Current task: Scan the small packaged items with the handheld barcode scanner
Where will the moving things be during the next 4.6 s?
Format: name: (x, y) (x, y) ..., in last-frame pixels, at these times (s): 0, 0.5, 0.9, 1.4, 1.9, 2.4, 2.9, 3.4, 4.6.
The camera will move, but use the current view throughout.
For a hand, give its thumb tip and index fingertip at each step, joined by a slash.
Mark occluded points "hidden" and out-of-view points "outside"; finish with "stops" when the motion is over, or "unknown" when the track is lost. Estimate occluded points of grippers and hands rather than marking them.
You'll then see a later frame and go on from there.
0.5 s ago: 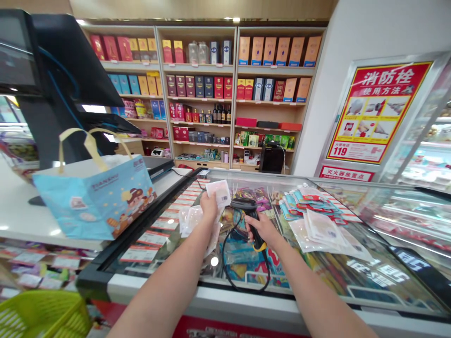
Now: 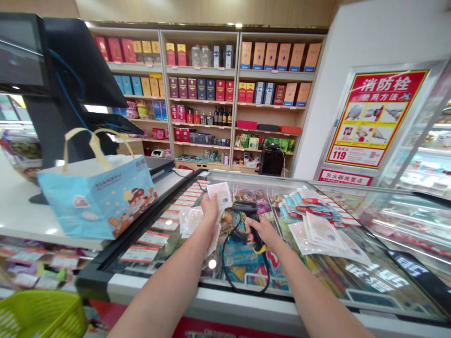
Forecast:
black and yellow barcode scanner: (250, 220) (268, 218) (329, 223) (369, 230) (347, 231) (292, 220) (244, 210) (241, 219) (278, 218)
small white packet: (219, 195) (235, 198) (295, 210) (329, 226) (324, 228) stops
small white packet: hidden (200, 219) (200, 219) (200, 219) (200, 219) (207, 216) (200, 205) (210, 197) (251, 200)
left hand: (215, 194)/(216, 195) (233, 198)/(231, 195) (292, 209)/(282, 197) (322, 226)/(325, 221) (324, 226)/(317, 225) (215, 216)/(206, 208) (199, 207)/(197, 206) (205, 197)/(203, 197) (247, 201)/(239, 191)
right hand: (244, 218)/(248, 228) (259, 213)/(263, 218) (318, 215)/(321, 223) (357, 222)/(357, 229) (339, 225)/(338, 230) (283, 215)/(286, 222) (237, 207)/(241, 215) (233, 219)/(238, 224) (268, 215)/(273, 223)

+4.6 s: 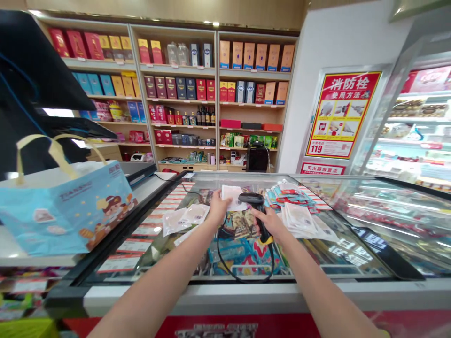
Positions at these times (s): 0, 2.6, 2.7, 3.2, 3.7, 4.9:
black and yellow barcode scanner: (258, 211) (224, 216) (224, 215) (224, 217) (226, 214) (336, 218)
small white packet: (233, 197) (297, 215) (297, 215) (297, 215) (297, 215) hidden
small white packet: (195, 214) (196, 195) (197, 195) (197, 198) (199, 198) (307, 214)
left hand: (231, 199)/(223, 190) (195, 197)/(195, 195) (195, 199)/(196, 196) (195, 200)/(197, 197) (198, 200)/(198, 199) (295, 208)/(290, 202)
right hand: (249, 210)/(255, 216) (216, 217)/(222, 221) (216, 218)/(221, 221) (216, 218)/(223, 225) (217, 215)/(223, 221) (324, 210)/(328, 217)

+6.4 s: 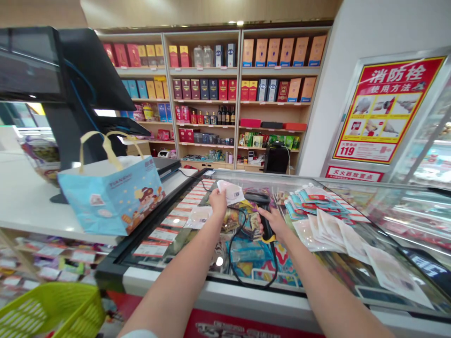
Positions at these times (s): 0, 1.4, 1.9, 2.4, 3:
black and yellow barcode scanner: (262, 210) (264, 214) (337, 219) (370, 233) (336, 222)
small white packet: (231, 192) (235, 199) (306, 206) (341, 221) (318, 230)
left hand: (224, 191)/(224, 192) (229, 195)/(228, 199) (293, 200)/(287, 203) (320, 211)/(317, 209) (273, 198)/(271, 200)
right hand: (255, 209)/(259, 216) (255, 212)/(260, 219) (323, 212)/(328, 218) (355, 219)/(360, 228) (325, 215)/(329, 221)

